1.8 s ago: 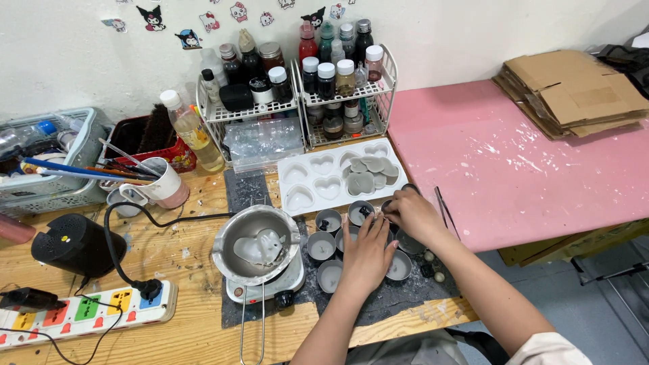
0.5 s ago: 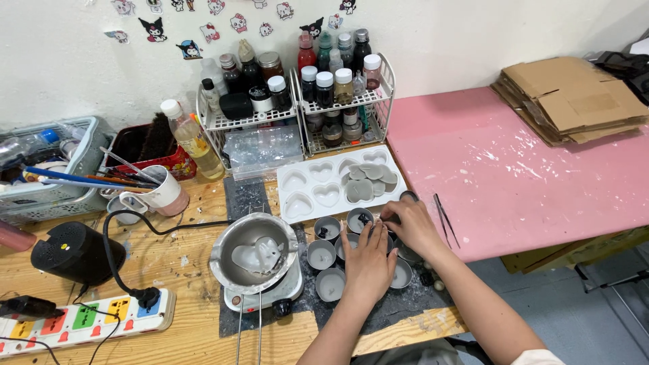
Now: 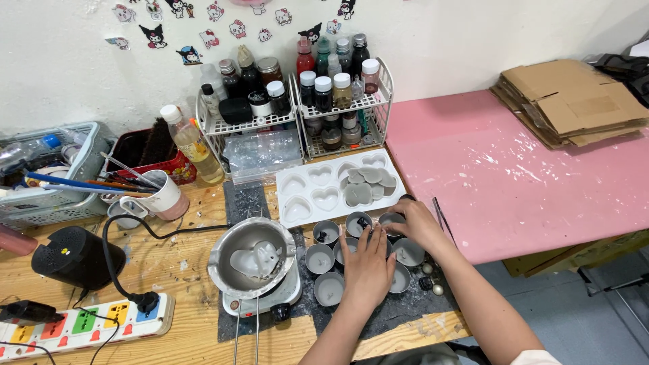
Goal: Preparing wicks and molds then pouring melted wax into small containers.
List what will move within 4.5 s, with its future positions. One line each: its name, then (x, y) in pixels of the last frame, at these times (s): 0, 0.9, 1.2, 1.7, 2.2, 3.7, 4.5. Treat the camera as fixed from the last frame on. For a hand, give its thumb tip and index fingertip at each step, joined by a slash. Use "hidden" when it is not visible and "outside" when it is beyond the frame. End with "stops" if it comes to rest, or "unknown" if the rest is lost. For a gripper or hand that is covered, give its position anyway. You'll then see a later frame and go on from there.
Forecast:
small round metal tin with gray wax: (398, 278) (398, 278) (398, 278) (398, 278) (398, 278) (399, 267) (409, 251)
left hand: (393, 255)/(380, 229) (393, 254)/(381, 229) (405, 298)/(395, 248) (414, 288)/(399, 247) (418, 272)/(400, 262) (402, 289)/(401, 250) (402, 269)/(406, 229)
right hand: (387, 227)/(389, 212) (387, 224)/(392, 217) (434, 242)/(433, 228) (473, 253)/(470, 254) (441, 256)/(437, 259) (405, 274)/(406, 267) (429, 263)/(431, 250)

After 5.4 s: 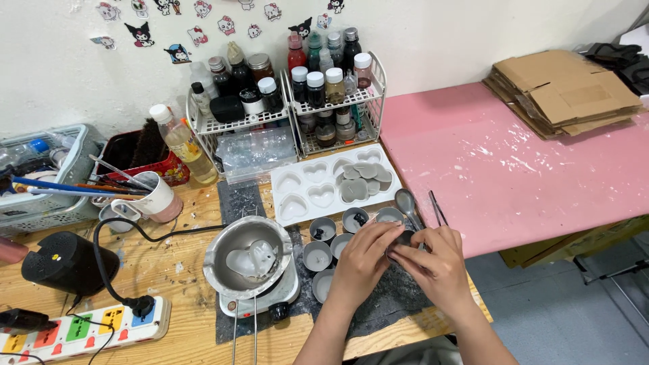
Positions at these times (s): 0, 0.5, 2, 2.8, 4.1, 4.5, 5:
small round metal tin with gray wax: (403, 242) (401, 275) (393, 274) stops
left hand: (391, 257)/(401, 226) (397, 300)/(407, 249) (374, 248)/(373, 233) (370, 242)/(360, 220) (387, 248)/(378, 214) (382, 250)/(398, 229) (380, 243)/(388, 217)
right hand: (395, 258)/(397, 244) (440, 268)/(441, 255) (430, 261)/(428, 247) (383, 231)/(386, 226) (389, 231)/(379, 214) (384, 240)/(379, 240) (386, 236)/(373, 234)

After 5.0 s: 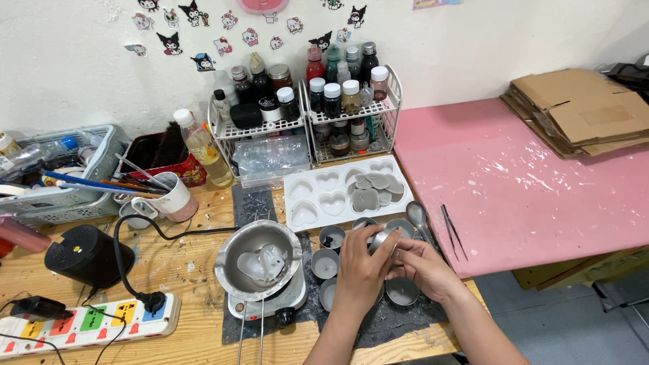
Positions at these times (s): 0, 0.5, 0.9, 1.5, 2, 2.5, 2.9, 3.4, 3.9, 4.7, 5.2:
small round metal tin with gray wax: (383, 242) (385, 244) (380, 241) (387, 244) (395, 247) (401, 250) (403, 252) (405, 255) (409, 256) (403, 253) (384, 251)
left hand: (390, 256)/(399, 230) (389, 255)/(396, 231) (395, 255)/(385, 225) (402, 260)/(385, 224) (406, 267)/(395, 228) (402, 275)/(404, 235) (402, 266)/(413, 241) (403, 272)/(422, 249) (405, 271)/(426, 251) (401, 265)/(399, 233) (397, 264)/(379, 229)
right hand: (397, 249)/(384, 246) (396, 249)/(386, 246) (404, 252)/(396, 244) (448, 260)/(447, 248) (420, 259)/(424, 240) (397, 254)/(394, 236) (403, 261)/(395, 250) (404, 257)/(399, 250) (404, 256)/(400, 244) (421, 260)/(408, 253) (442, 285)/(438, 274)

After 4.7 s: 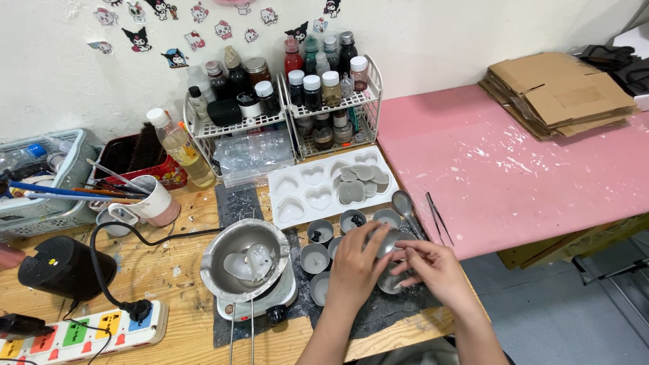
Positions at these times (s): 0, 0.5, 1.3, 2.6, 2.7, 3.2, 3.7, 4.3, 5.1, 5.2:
small round metal tin with gray wax: (391, 244) (373, 244) (367, 250) stops
small round metal tin with gray wax: (352, 221) (352, 221) (346, 224) (374, 240) (375, 240) (378, 241) (380, 241) (371, 239) (388, 244) (387, 244)
small black charm: (356, 220) (356, 220) (356, 220) (374, 237) (375, 237) (376, 237) (400, 238) (423, 239) hidden hidden
left hand: (390, 257)/(386, 225) (386, 256)/(366, 223) (350, 248)/(336, 226) (378, 255)/(366, 220) (377, 254)/(367, 220) (375, 253)/(368, 221) (374, 252)/(370, 222) (381, 259)/(368, 221) (381, 261)/(381, 226) (377, 260)/(379, 227)
right hand: (410, 250)/(397, 244) (431, 273)/(428, 262) (359, 221)/(366, 219) (379, 249)/(375, 229) (380, 247)/(377, 230) (379, 249)/(380, 231) (377, 253)/(381, 237) (427, 242)/(426, 237) (381, 256)/(387, 246) (378, 255)/(385, 247)

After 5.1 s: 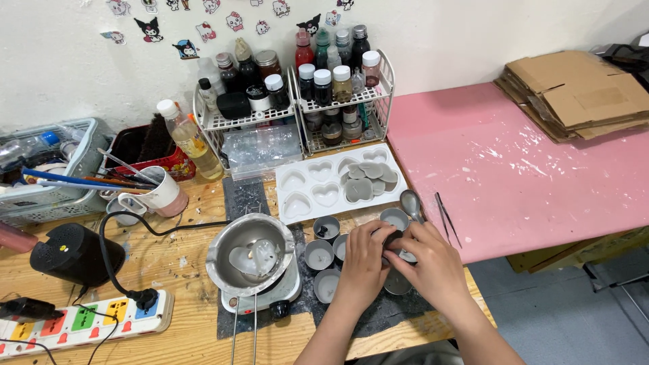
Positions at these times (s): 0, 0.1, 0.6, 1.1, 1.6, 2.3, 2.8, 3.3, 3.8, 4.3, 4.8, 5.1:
small round metal tin with gray wax: (398, 244) (397, 244) (367, 216) (361, 223) hidden hidden (362, 221) stops
small round metal tin with gray wax: (327, 228) (327, 228) (327, 228) (327, 228) (324, 225) (365, 224) (388, 226) (389, 228) (359, 221) (365, 224) (344, 223) (333, 226)
small black bow charm: (322, 231) (322, 231) (322, 231) (322, 231) (322, 231) (358, 220) (370, 224) (382, 230) (445, 228) hidden hidden hidden
left hand: (389, 260)/(391, 226) (385, 259)/(389, 226) (363, 242)/(335, 206) (355, 248)/(343, 231) (361, 248)/(351, 234) (350, 228)/(350, 205) (379, 236)/(376, 210) (380, 238)/(374, 209) (346, 224)/(346, 205) (348, 224)/(358, 207) (360, 300)/(348, 271) (341, 319)/(337, 298)
right hand: (389, 256)/(396, 245) (387, 254)/(394, 246) (375, 210)/(376, 202) (366, 215)/(367, 212) (332, 219)/(339, 215) (378, 218)/(383, 208) (381, 241)/(387, 221) (383, 243)/(392, 219) (446, 241)/(449, 223) (419, 248)/(418, 230) (349, 218)/(350, 212) (333, 215)/(335, 212)

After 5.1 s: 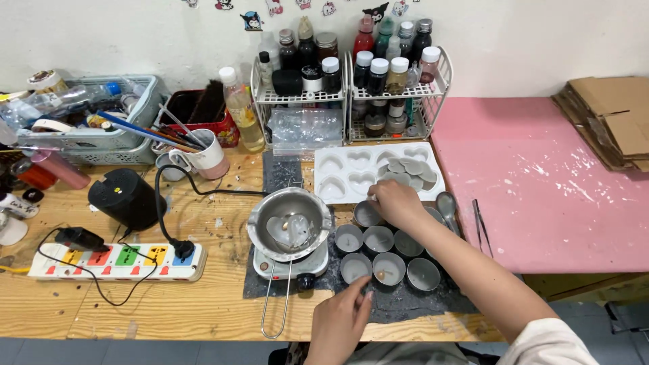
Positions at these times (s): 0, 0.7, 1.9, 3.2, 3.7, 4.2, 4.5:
small round metal tin with gray wax: (388, 269) (387, 268) (417, 263) (391, 263) stops
left hand: (371, 298)/(369, 278) (373, 292)/(363, 268) (417, 287)/(412, 245) (398, 276)/(388, 249) (391, 237)/(386, 235) (383, 236)/(381, 232) (385, 234)/(381, 231)
right hand: (372, 202)/(375, 199) (386, 276)/(383, 269) (416, 258)/(425, 231) (458, 274)/(459, 262) (441, 258)/(443, 247) (440, 255)/(441, 245) (429, 233)/(431, 224)

